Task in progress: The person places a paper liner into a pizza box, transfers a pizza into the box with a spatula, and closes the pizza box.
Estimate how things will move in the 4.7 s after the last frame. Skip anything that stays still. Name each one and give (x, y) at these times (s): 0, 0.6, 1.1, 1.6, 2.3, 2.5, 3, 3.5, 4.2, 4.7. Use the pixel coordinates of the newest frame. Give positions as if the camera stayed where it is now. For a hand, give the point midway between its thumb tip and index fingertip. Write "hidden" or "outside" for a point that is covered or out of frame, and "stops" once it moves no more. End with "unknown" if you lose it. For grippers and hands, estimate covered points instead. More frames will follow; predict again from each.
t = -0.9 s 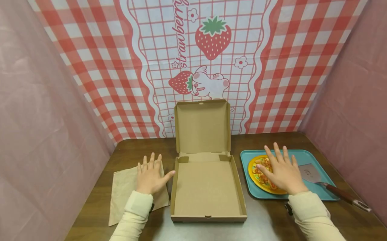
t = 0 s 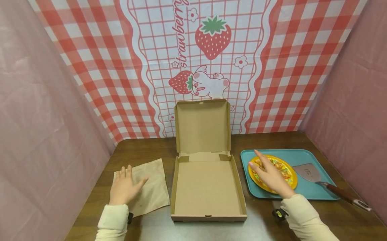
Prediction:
brown paper liner: (141, 189) (141, 189) (141, 189) (141, 189) (140, 184) (140, 180) (138, 174) (149, 168) (184, 171) (199, 178)
left hand: (142, 170) (128, 183) (122, 191) (121, 192) (118, 187) (119, 184) (116, 178) (128, 172) (160, 172) (177, 174)
right hand: (255, 155) (246, 168) (243, 175) (242, 178) stops

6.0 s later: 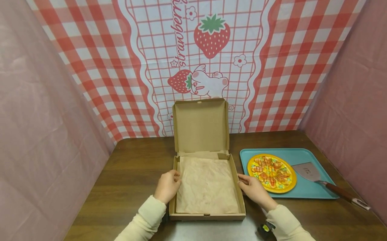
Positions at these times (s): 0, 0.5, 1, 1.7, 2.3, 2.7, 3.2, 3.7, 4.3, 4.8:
left hand: (184, 177) (184, 182) (185, 184) (186, 183) (205, 169) (223, 164) (248, 162) (264, 171) (259, 181) (254, 183)
right hand: (241, 178) (240, 177) (240, 177) (238, 178) (243, 171) (271, 163) (309, 164) (329, 175) (333, 185) (338, 189)

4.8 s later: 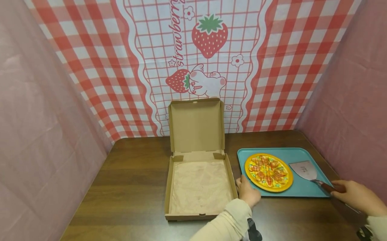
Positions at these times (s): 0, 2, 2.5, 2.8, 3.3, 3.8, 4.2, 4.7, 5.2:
metal spatula with wooden handle: (321, 183) (326, 183) (325, 183) (322, 183) (317, 181) (304, 178) (298, 177) (294, 176) (293, 177)
right hand: (333, 187) (345, 182) (343, 182) (340, 182) (335, 182) (320, 178) (312, 178) (307, 177) (305, 178)

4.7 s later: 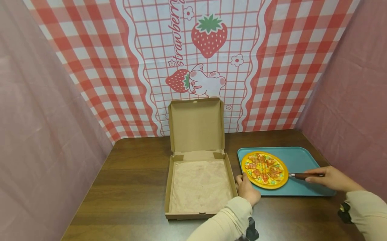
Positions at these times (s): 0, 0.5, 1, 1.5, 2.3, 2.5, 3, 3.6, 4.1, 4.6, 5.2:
yellow toy pizza: (265, 170) (265, 170) (265, 170) (265, 170) (268, 167) (270, 163) (273, 153) (259, 147) (240, 151) (223, 156) (212, 164)
metal spatula with wooden handle: (294, 175) (293, 176) (293, 177) (293, 177) (296, 175) (300, 173) (303, 164) (290, 157) (270, 156) (252, 159) (241, 165)
left hand: (253, 182) (253, 182) (254, 182) (253, 182) (252, 181) (252, 181) (251, 174) (229, 154) (198, 153) (170, 158) (170, 170)
right hand: (307, 176) (305, 177) (305, 178) (306, 180) (309, 177) (313, 175) (316, 167) (304, 158) (283, 158) (263, 160) (251, 166)

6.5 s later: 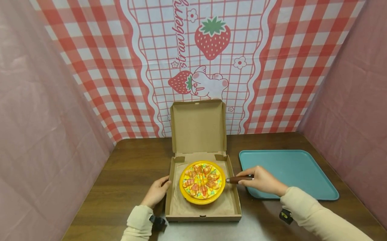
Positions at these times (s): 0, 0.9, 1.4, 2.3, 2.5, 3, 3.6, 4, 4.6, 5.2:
yellow toy pizza: (203, 182) (200, 188) stops
metal spatula with wooden handle: (230, 180) (226, 184) (226, 185) (225, 183) (225, 182) (225, 181) (230, 176) (234, 173) (236, 169) (239, 165)
right hand: (240, 180) (236, 183) (236, 183) (235, 183) (235, 183) (236, 183) (239, 177) (243, 173) (246, 171) (248, 168)

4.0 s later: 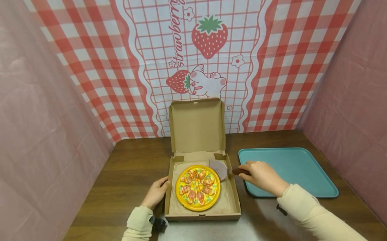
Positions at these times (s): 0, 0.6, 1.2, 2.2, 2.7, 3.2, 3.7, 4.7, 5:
metal spatula with wooden handle: (233, 172) (235, 168) (238, 164) (262, 158) (295, 164) (313, 172) (320, 178) stops
right hand: (242, 172) (245, 170) (247, 167) (273, 161) (306, 167) (324, 174) (331, 179) (330, 183) (326, 176)

